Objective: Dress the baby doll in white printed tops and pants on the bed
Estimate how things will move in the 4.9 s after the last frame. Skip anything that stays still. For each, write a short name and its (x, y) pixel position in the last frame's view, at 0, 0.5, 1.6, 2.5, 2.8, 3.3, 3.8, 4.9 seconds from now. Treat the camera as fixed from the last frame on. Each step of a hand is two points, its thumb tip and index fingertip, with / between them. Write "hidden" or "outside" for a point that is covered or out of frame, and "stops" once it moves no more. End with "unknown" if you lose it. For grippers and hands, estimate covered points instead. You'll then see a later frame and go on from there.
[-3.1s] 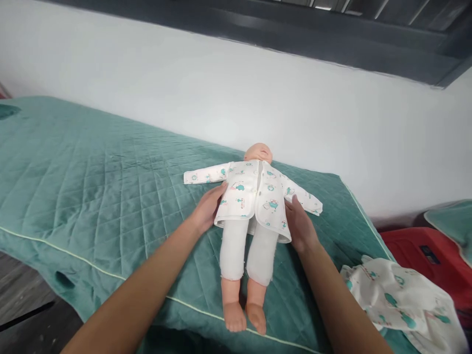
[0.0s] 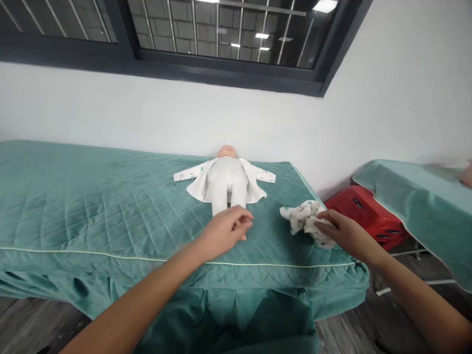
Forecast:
white printed baby pants: (308, 220) (226, 206) (204, 205) (211, 223) (225, 229) (231, 247) (229, 245) (226, 210)
left hand: (252, 223)/(256, 222) (247, 201)/(235, 204) (204, 151)/(218, 167) (220, 189)/(229, 185) (229, 219)/(236, 211) (241, 226)/(239, 227) (245, 221)/(245, 228) (234, 182)/(232, 181)
right hand: (312, 221)/(315, 219) (261, 145)/(261, 138) (209, 159)/(222, 162) (221, 199)/(216, 201) (238, 181)/(228, 179) (243, 225)/(240, 223) (248, 222)/(246, 219) (247, 189)/(246, 187)

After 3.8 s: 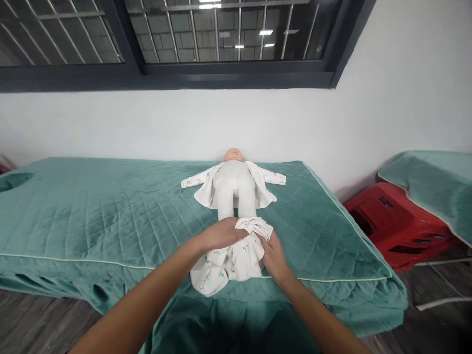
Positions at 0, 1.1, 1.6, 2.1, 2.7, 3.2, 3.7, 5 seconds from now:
white printed baby pants: (236, 256) (233, 216) (225, 216) (224, 217) (226, 219) (239, 231) (238, 244) (225, 225)
left hand: (251, 231)/(252, 238) (240, 188)/(238, 187) (225, 188)/(226, 192) (222, 188)/(221, 193) (224, 188)/(230, 194) (228, 220)/(234, 219) (222, 252)/(222, 249) (207, 203)/(210, 202)
right hand: (256, 231)/(254, 227) (254, 194)/(253, 192) (222, 193)/(226, 194) (227, 204)/(222, 198) (228, 207)/(222, 203) (228, 215)/(229, 212) unknown

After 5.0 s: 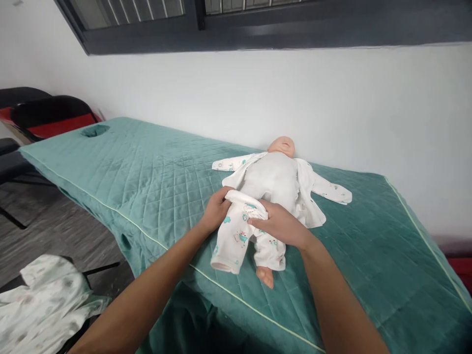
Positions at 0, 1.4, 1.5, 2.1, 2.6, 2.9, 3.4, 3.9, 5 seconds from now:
white printed baby pants: (247, 234) (262, 216) (260, 219) (262, 217) (262, 222) (264, 219) (266, 216) (266, 217) (267, 222)
left hand: (233, 198)/(236, 198) (254, 169)/(245, 174) (252, 168)/(243, 175) (255, 168)/(250, 173) (249, 175)/(249, 175) (251, 180)/(254, 178) (252, 177)/(256, 176) (251, 184)/(263, 180) (255, 171)/(258, 170)
right hand: (250, 218)/(244, 210) (294, 177)/(297, 184) (298, 181)/(302, 183) (298, 182)/(300, 182) (299, 196)/(293, 190) (293, 186)/(290, 187) (297, 186)/(298, 187) (293, 190)/(295, 187) (295, 187)/(295, 182)

